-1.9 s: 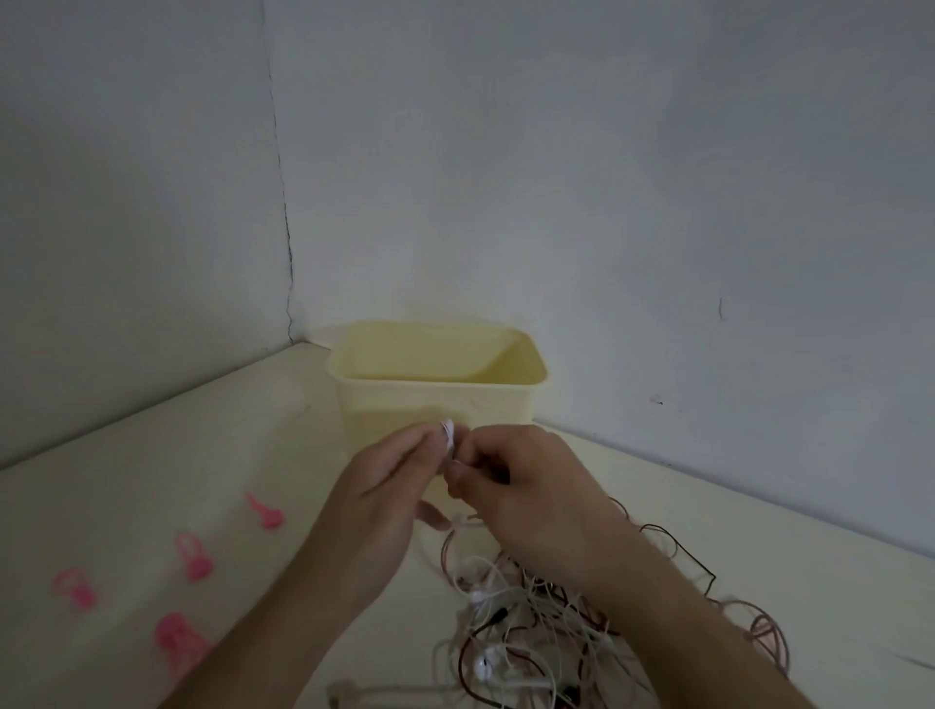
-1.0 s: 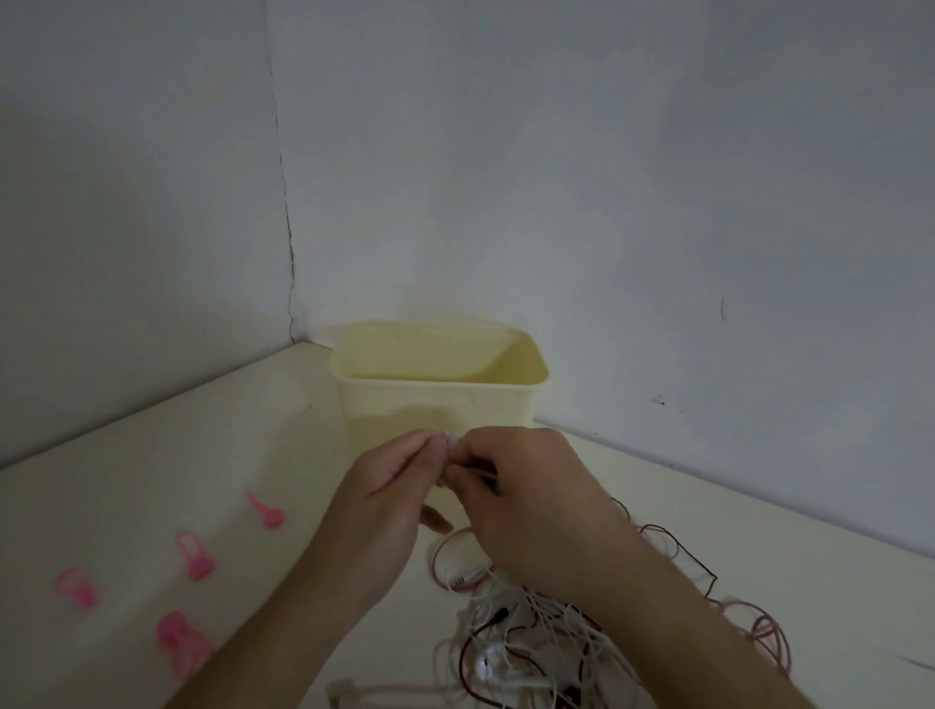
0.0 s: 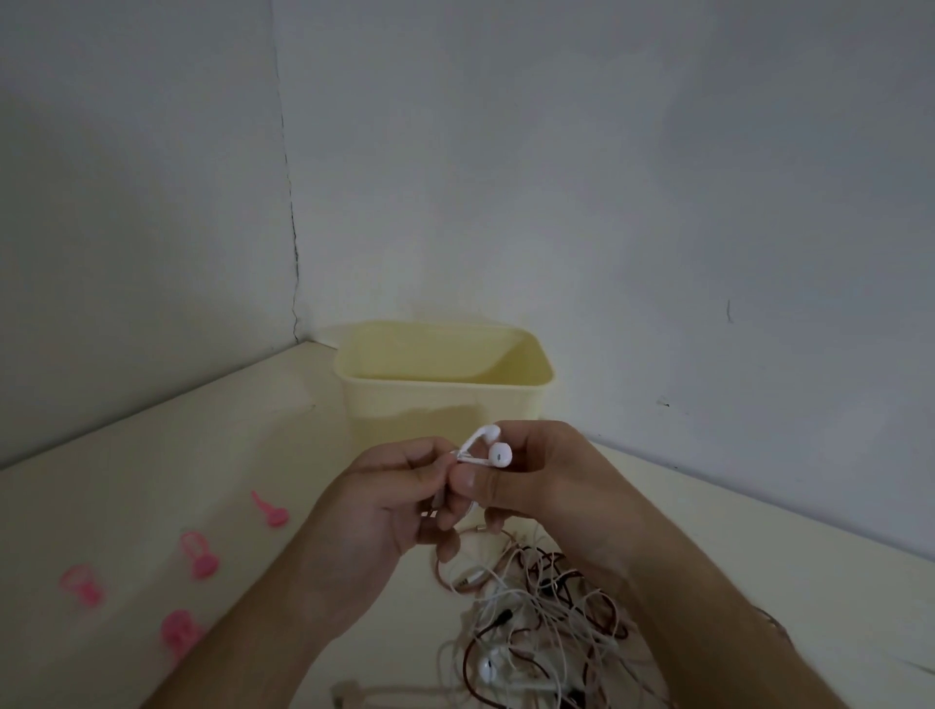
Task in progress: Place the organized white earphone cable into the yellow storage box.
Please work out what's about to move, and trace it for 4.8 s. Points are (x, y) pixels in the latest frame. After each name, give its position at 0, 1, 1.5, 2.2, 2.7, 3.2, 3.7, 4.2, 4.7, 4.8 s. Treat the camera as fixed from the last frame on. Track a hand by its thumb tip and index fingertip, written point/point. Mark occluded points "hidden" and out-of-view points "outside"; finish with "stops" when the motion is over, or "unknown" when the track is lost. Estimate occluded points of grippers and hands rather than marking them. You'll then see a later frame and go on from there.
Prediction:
white coiled earphones: (470, 459) (471, 481) (467, 473) (325, 435) (329, 439) (386, 478) (405, 498) (416, 507) (413, 520) (413, 523)
pink cable tie: (272, 512) (272, 512) (272, 512) (272, 512) (347, 486) (433, 456) (425, 449) (423, 461) stops
left hand: (457, 472)/(470, 494) (463, 464)/(479, 485) (451, 455)/(464, 445) (305, 417)/(312, 406) (305, 423)/(311, 409) (368, 462)/(385, 457) (394, 478)/(416, 473) (407, 484)/(428, 475) (413, 477)/(435, 468) (413, 479)/(431, 473)
right hand: (460, 473)/(454, 486) (459, 455)/(467, 463) (473, 444)/(478, 463) (348, 536)/(309, 509) (323, 535)/(301, 536) (446, 484)/(441, 480) (438, 470)/(415, 435) (423, 477)/(429, 471) (435, 483)/(431, 471) (430, 483)/(423, 474)

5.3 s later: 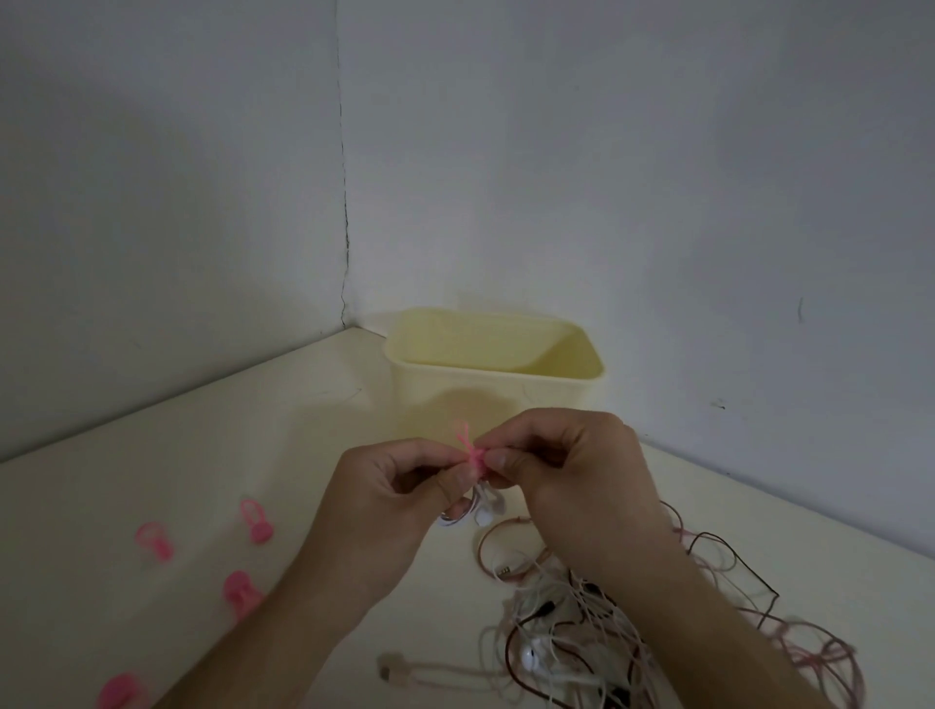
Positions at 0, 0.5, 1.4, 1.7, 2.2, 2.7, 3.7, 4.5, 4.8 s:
white coiled earphones: (470, 507) (468, 503) (458, 503) (456, 507) (458, 505) (449, 508) (459, 510) (464, 523) (471, 527)
pink cable tie: (472, 452) (490, 426) (472, 459) (471, 466) (477, 465) (456, 467) (458, 504) (476, 500) (485, 490)
left hand: (473, 470)/(481, 466) (468, 460)/(477, 459) (449, 463)/(462, 452) (457, 465)/(466, 460) (456, 465)/(465, 460) (452, 465)/(464, 464) (459, 476)/(470, 473) (468, 479)/(484, 474) (473, 486)/(488, 485)
right hand: (500, 455)/(479, 455) (539, 427)/(514, 423) (526, 428)/(495, 438) (513, 446)/(483, 457) (535, 443)/(503, 452) (511, 449)/(483, 464) (446, 510)/(440, 499) (481, 473)/(483, 497) (491, 468)/(492, 476)

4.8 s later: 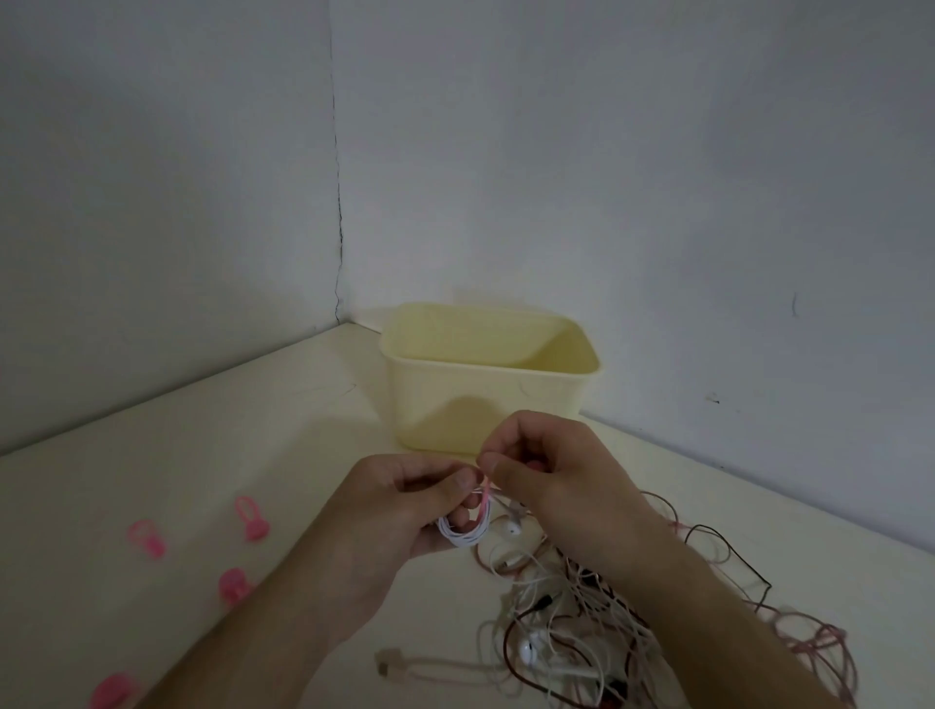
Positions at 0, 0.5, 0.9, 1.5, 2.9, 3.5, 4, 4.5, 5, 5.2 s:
white coiled earphones: (469, 522) (486, 538) (460, 472) (474, 483) (468, 506) (452, 495) (413, 501) (442, 506) (461, 500) (462, 504)
pink cable tie: (484, 485) (504, 472) (464, 446) (476, 426) (466, 445) (470, 446) (440, 457) (464, 445) (467, 439) (476, 444)
left hand: (471, 481)/(486, 479) (491, 499)/(501, 490) (450, 444)/(467, 436) (463, 456)/(483, 461) (469, 470)/(480, 473) (459, 463)/(465, 460) (440, 460)/(443, 453) (459, 460)/(459, 456) (461, 464)/(464, 456) (467, 470)/(468, 461)
right hand: (489, 463)/(489, 471) (482, 475)/(480, 466) (486, 502)/(456, 477) (491, 463)/(475, 458) (483, 444)/(490, 441) (471, 463)/(480, 467) (438, 502)/(437, 494) (467, 480)/(479, 470) (468, 474)/(468, 466) (469, 479)/(474, 475)

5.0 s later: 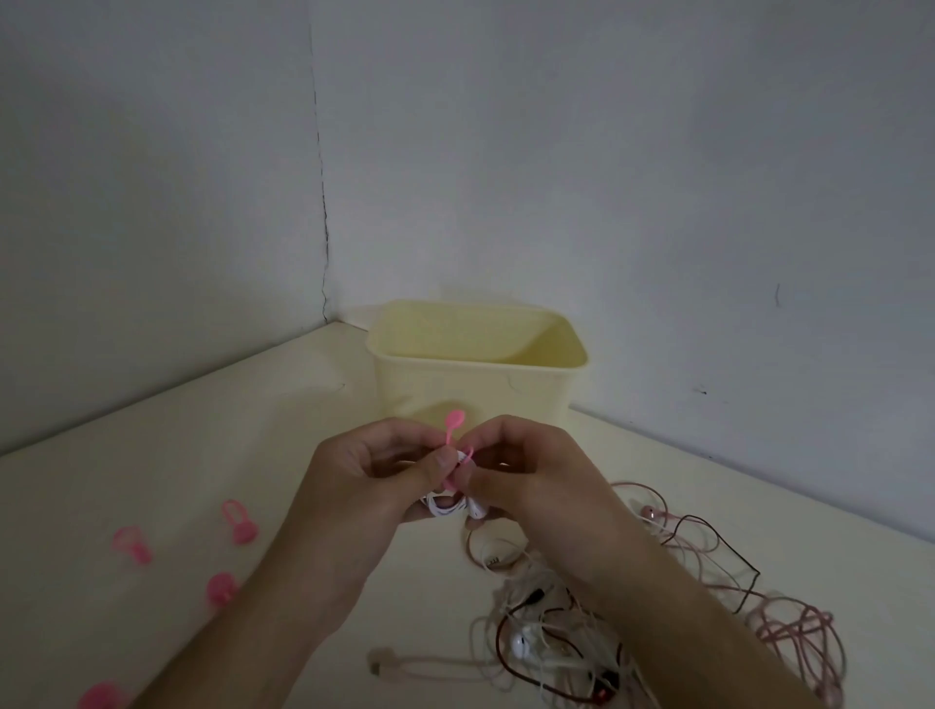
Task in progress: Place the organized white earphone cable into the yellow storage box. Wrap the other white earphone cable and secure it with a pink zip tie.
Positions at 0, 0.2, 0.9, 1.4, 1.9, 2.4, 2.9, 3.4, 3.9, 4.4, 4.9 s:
white coiled earphones: (450, 497) (451, 500) (473, 489) (469, 497) (472, 498) (459, 473) (518, 314) hidden hidden hidden hidden
pink cable tie: (454, 436) (464, 440) (456, 438) (465, 456) (465, 454) (482, 445) (545, 306) hidden hidden hidden hidden
left hand: (449, 461)/(452, 452) (456, 467)/(456, 457) (455, 459)/(459, 459) (463, 441)/(469, 468) (457, 448)/(452, 465) (457, 459)/(468, 459) (437, 447)/(446, 454) (415, 442)/(435, 450) (357, 446)/(381, 446) (449, 511)/(472, 519) (495, 519)/(525, 498)
right hand: (456, 471)/(456, 463) (458, 476)/(463, 471) (471, 454)/(449, 454) (465, 459)/(462, 448) (477, 446)/(471, 426) (461, 456)/(467, 444) (536, 311)/(531, 310) (537, 349)/(493, 336) (448, 546)/(405, 573) (532, 540)/(500, 561) (600, 481)/(599, 505)

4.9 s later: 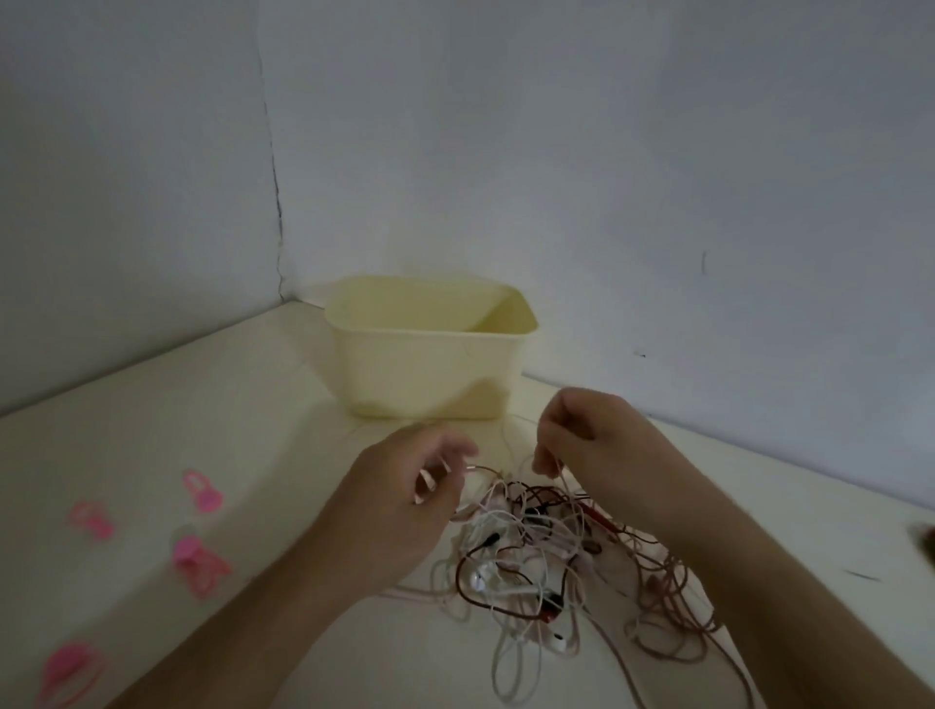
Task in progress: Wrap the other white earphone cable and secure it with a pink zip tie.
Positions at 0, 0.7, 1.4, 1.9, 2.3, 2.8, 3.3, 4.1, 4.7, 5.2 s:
white earphones with inline remote: (529, 490) (499, 310) (452, 341) (439, 386) (435, 376) (433, 364) (420, 351) (447, 381) (470, 303) (473, 328)
dark red and black earphones: (571, 515) (571, 515) (571, 515) (571, 515) (571, 515) (571, 515) (571, 515) (571, 515) (571, 515) (588, 488)
left hand: (453, 471)/(480, 450) (383, 315)/(373, 357) (441, 408)/(445, 363) (389, 366)/(415, 392) (343, 344)/(367, 373) (319, 346)/(340, 356) (350, 347)/(383, 352) (425, 383)/(442, 412) (334, 333)/(290, 386) (316, 349)/(319, 380)
right hand: (547, 431)/(546, 452) (618, 310)/(615, 333) (488, 344)/(477, 357) (489, 405)/(477, 407) (537, 361)/(537, 382) (574, 329)/(585, 333) (543, 325)/(506, 392) (468, 384)/(467, 407) (661, 285)/(657, 271) (721, 245)/(682, 276)

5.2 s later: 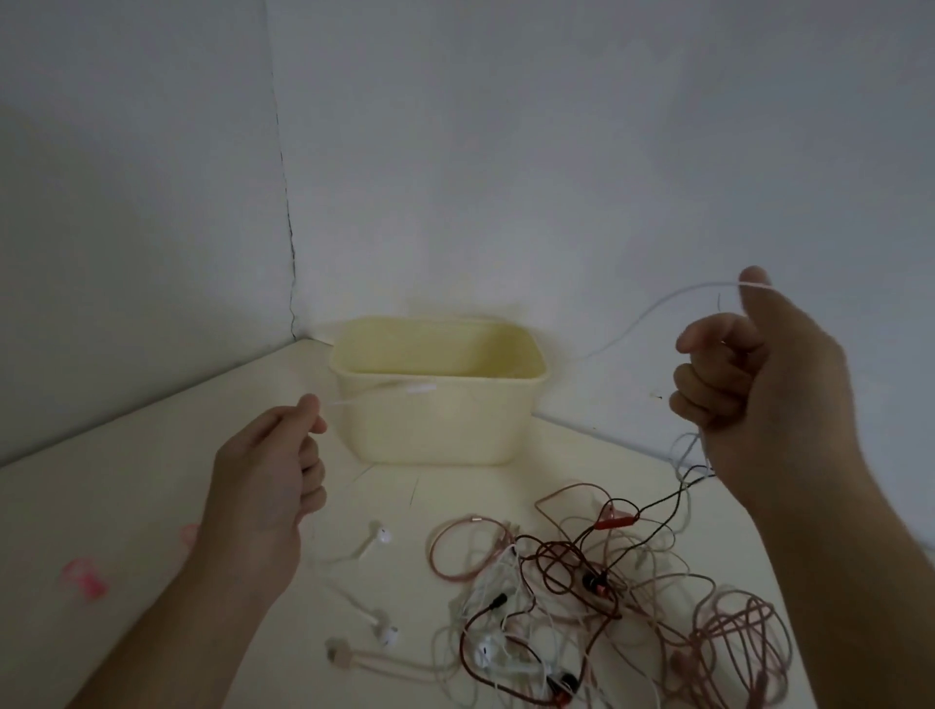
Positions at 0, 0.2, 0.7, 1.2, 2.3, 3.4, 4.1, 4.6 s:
white earphones with inline remote: (475, 379) (504, 373) (472, 480) (448, 454) (477, 465) (464, 453) (464, 463) (474, 451)
dark red and black earphones: (599, 556) (598, 551) (590, 568) (571, 579) (555, 561) (541, 560) (534, 555) (533, 554)
left hand: (315, 399)/(317, 432) (313, 408)/(321, 444) (339, 443)/(353, 462) (429, 446)/(444, 483) (449, 475)/(464, 496) (444, 460)/(447, 470) (435, 458)/(449, 474) (450, 472)/(460, 475)
right hand: (735, 292)/(693, 326) (773, 282)/(753, 295) (600, 370)/(610, 402) (456, 460)/(467, 483) (490, 467)/(486, 481) (489, 450)/(494, 471) (486, 436)/(501, 454) (495, 420)/(498, 436)

